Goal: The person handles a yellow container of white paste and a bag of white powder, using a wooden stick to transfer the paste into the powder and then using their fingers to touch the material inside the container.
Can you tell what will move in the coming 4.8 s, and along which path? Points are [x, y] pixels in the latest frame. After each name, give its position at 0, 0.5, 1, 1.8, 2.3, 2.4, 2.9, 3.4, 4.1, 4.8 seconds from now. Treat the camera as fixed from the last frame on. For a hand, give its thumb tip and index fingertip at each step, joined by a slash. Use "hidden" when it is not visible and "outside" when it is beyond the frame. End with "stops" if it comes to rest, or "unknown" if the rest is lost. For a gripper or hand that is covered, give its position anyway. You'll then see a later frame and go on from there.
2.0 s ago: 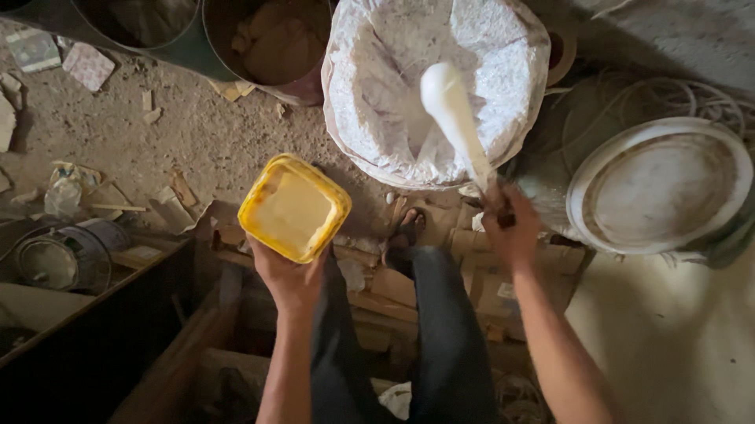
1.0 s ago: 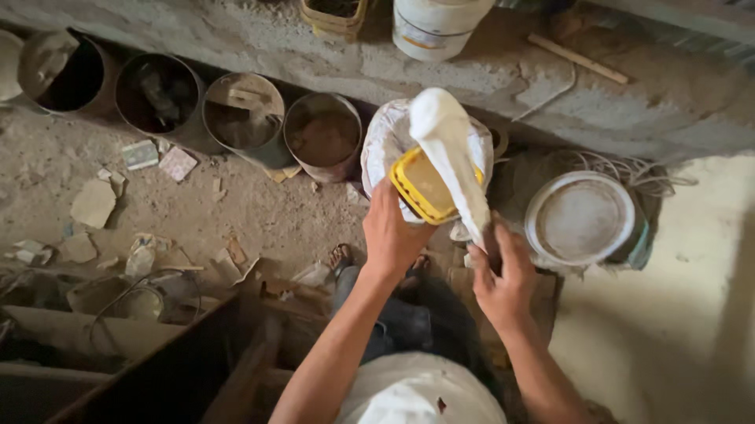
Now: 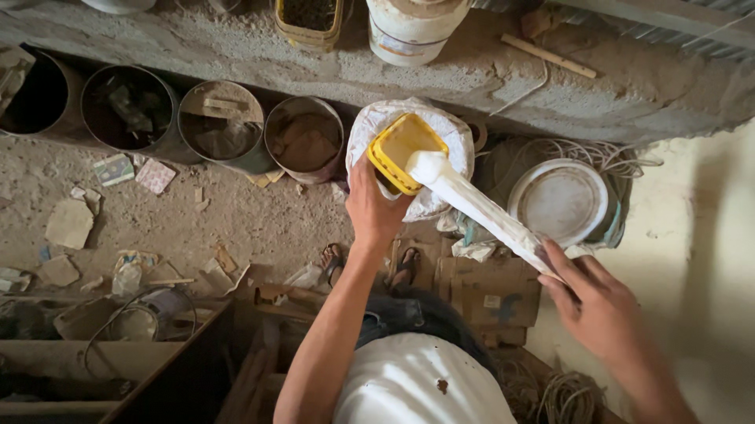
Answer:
yellow square plastic container: [405, 154] [417, 148] [409, 142] [426, 165] [426, 154] [422, 153] [411, 146] [428, 156] [423, 150] [413, 150]
wooden stick coated in white paste: [498, 221] [503, 214] [476, 190] [468, 181] [484, 220] [484, 223] [519, 226] [482, 187] [485, 219] [510, 223]
left hand: [417, 186]/[373, 147] [422, 184]/[380, 140] [421, 180]/[377, 133] [439, 198]/[399, 151] [435, 187]/[393, 144] [432, 185]/[390, 143] [420, 180]/[377, 139] [435, 193]/[396, 146] [431, 183]/[389, 140] [420, 185]/[380, 141]
right hand: [544, 279]/[548, 238] [542, 262]/[516, 268] [484, 260]/[488, 248] [468, 240]/[479, 224] [504, 277]/[515, 251] [512, 282]/[521, 255] [526, 294]/[547, 253] [492, 250]/[482, 222] [518, 282]/[521, 255] [534, 302]/[534, 255]

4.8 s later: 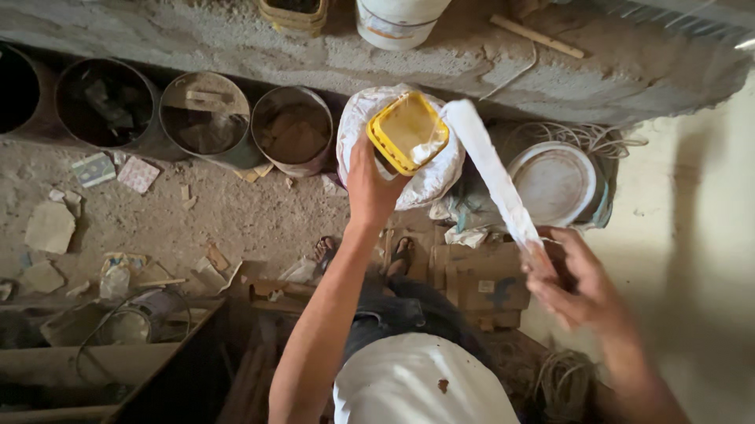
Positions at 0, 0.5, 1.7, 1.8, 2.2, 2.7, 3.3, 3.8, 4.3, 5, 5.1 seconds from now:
yellow square plastic container: [407, 133] [418, 135] [400, 120] [396, 119] [389, 121] [391, 116] [371, 125] [336, 191] [331, 224] [360, 208] [355, 213]
wooden stick coated in white paste: [507, 203] [457, 148] [492, 198] [490, 197] [489, 191] [494, 192] [485, 218] [423, 158] [431, 172] [443, 191] [441, 190]
left hand: [416, 169]/[374, 125] [431, 169]/[390, 129] [410, 157]/[363, 116] [407, 158]/[359, 116] [399, 157]/[352, 116] [397, 155]/[349, 111] [385, 158]/[334, 122] [353, 205]/[319, 193] [348, 229]/[319, 226] [376, 220]/[345, 208] [375, 222]/[344, 212]
right hand: [534, 279]/[531, 233] [471, 216]/[476, 185] [541, 258]/[540, 217] [543, 256]/[541, 214] [550, 249]/[541, 207] [552, 250]/[544, 207] [547, 245]/[518, 213] [433, 157]/[439, 158] [409, 162]/[409, 162] [469, 221]/[475, 205] [464, 224]/[466, 212]

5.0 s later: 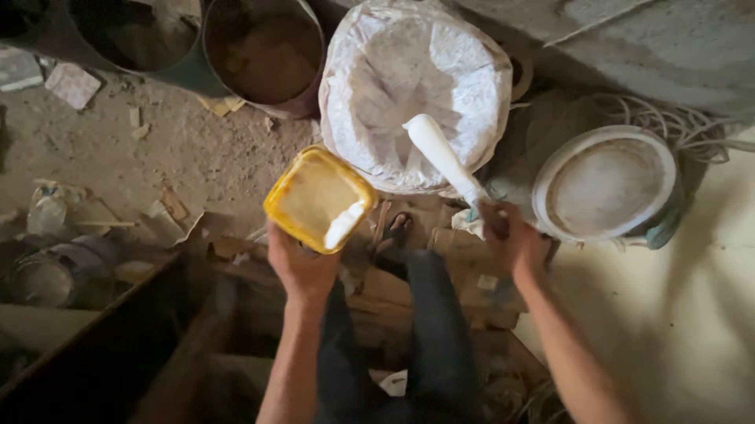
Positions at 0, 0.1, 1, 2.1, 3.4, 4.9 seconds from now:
yellow square plastic container: [320, 200] [313, 205] [335, 218] [426, 205] [410, 156] [444, 212]
wooden stick coated in white paste: [459, 177] [458, 175] [448, 155] [498, 187] [532, 251] [483, 210]
left hand: [343, 222]/[294, 198] [342, 224]/[294, 203] [358, 239]/[314, 216] [432, 238]/[384, 193] [423, 193]/[370, 156] [453, 237]/[402, 197]
right hand: [487, 227]/[500, 206] [479, 229]/[486, 213] [470, 196]/[484, 194] [494, 270]/[517, 251] [592, 337]/[602, 300] [499, 283]/[512, 267]

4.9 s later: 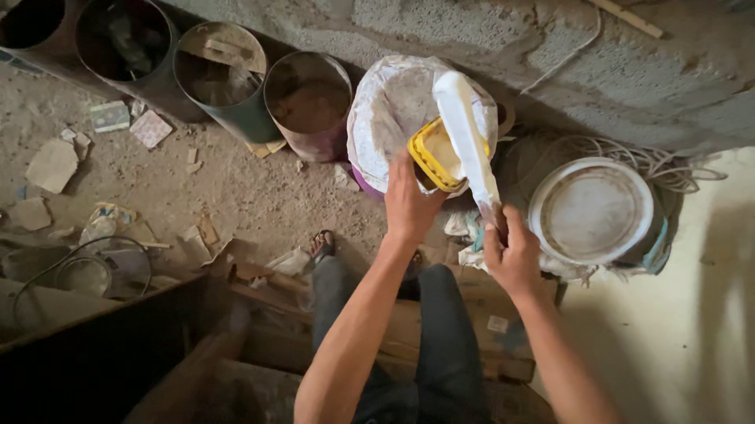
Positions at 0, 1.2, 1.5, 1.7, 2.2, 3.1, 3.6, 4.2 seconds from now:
yellow square plastic container: [442, 155] [445, 135] [453, 146] [450, 152] [432, 139] [435, 150] [420, 147] [418, 152]
wooden stick coated in white paste: [473, 163] [526, 189] [508, 163] [487, 156] [493, 209] [480, 177] [500, 214] [554, 207]
left hand: [451, 181]/[411, 140] [450, 173]/[414, 136] [461, 185]/[421, 139] [463, 184]/[419, 139] [443, 172]/[399, 136] [449, 183]/[407, 142] [432, 180]/[382, 142] [428, 185]/[382, 148]
right hand: [491, 224]/[500, 209] [542, 254]/[515, 238] [515, 234]/[495, 216] [502, 231]/[493, 234] [531, 271]/[517, 267] [498, 244]/[505, 222] [557, 279]/[551, 248] [606, 285]/[602, 238]

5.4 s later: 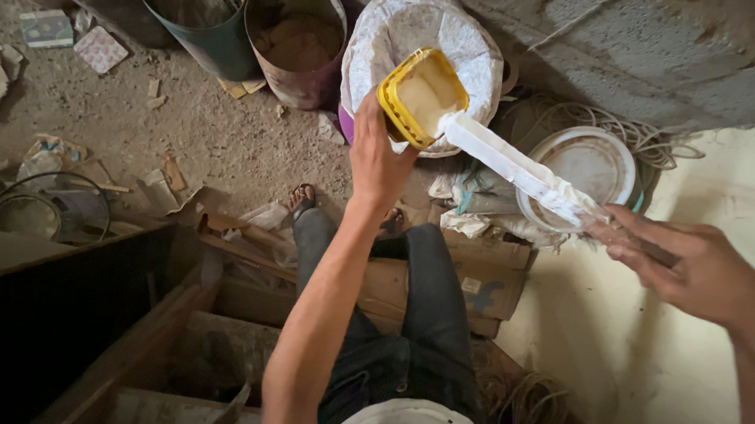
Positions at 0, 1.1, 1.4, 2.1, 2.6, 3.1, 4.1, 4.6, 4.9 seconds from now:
yellow square plastic container: [421, 99] [354, 80] [327, 106] [352, 120] [350, 127] [356, 125] [422, 91] [405, 65] [408, 54]
wooden stick coated in white paste: [552, 191] [451, 92] [455, 102] [464, 126] [442, 141] [451, 108] [445, 99] [449, 125] [455, 125]
left hand: [419, 142]/[378, 88] [365, 105]/[330, 74] [340, 128]/[312, 100] [365, 145]/[334, 111] [365, 151]/[333, 118] [369, 150]/[337, 117] [429, 117]/[401, 68] [411, 101]/[380, 66] [411, 96]/[380, 58]
right hand: [613, 253]/[609, 205] [470, 103]/[469, 104] [428, 97]/[427, 97] [479, 175]/[498, 156] [443, 172]/[437, 169] [455, 158]/[464, 149] [448, 157]/[463, 139] [468, 176]/[474, 156] unknown

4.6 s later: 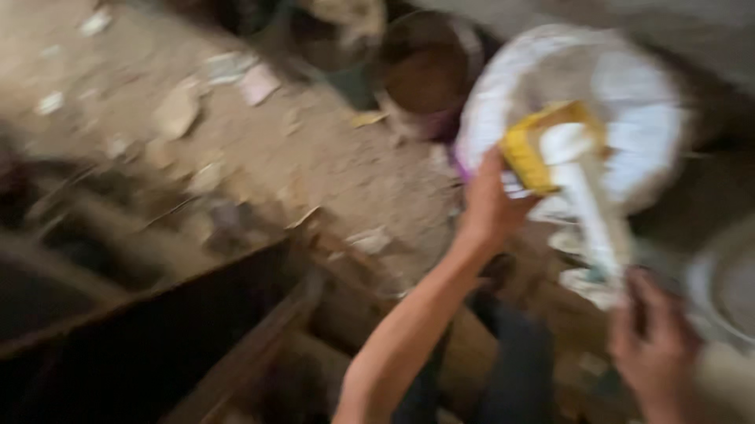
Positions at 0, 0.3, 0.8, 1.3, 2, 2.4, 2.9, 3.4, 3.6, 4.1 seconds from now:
yellow square plastic container: [549, 147] [556, 139] [543, 138] [554, 141] [561, 160] [568, 171] [561, 140] [559, 149] [572, 159] [561, 167]
wooden stick coated in white paste: [599, 224] [609, 231] [627, 244] [657, 277] [640, 204] [610, 180] [614, 243] [631, 265] [646, 243] [601, 204]
left hand: [549, 190]/[515, 146] [551, 188]/[516, 141] [545, 180]/[509, 130] [553, 181]/[518, 126] [555, 202]/[526, 144] [568, 207]/[536, 147] [560, 181]/[521, 126] [561, 191]/[525, 136] [565, 201]/[532, 144] [564, 200]/[532, 140]

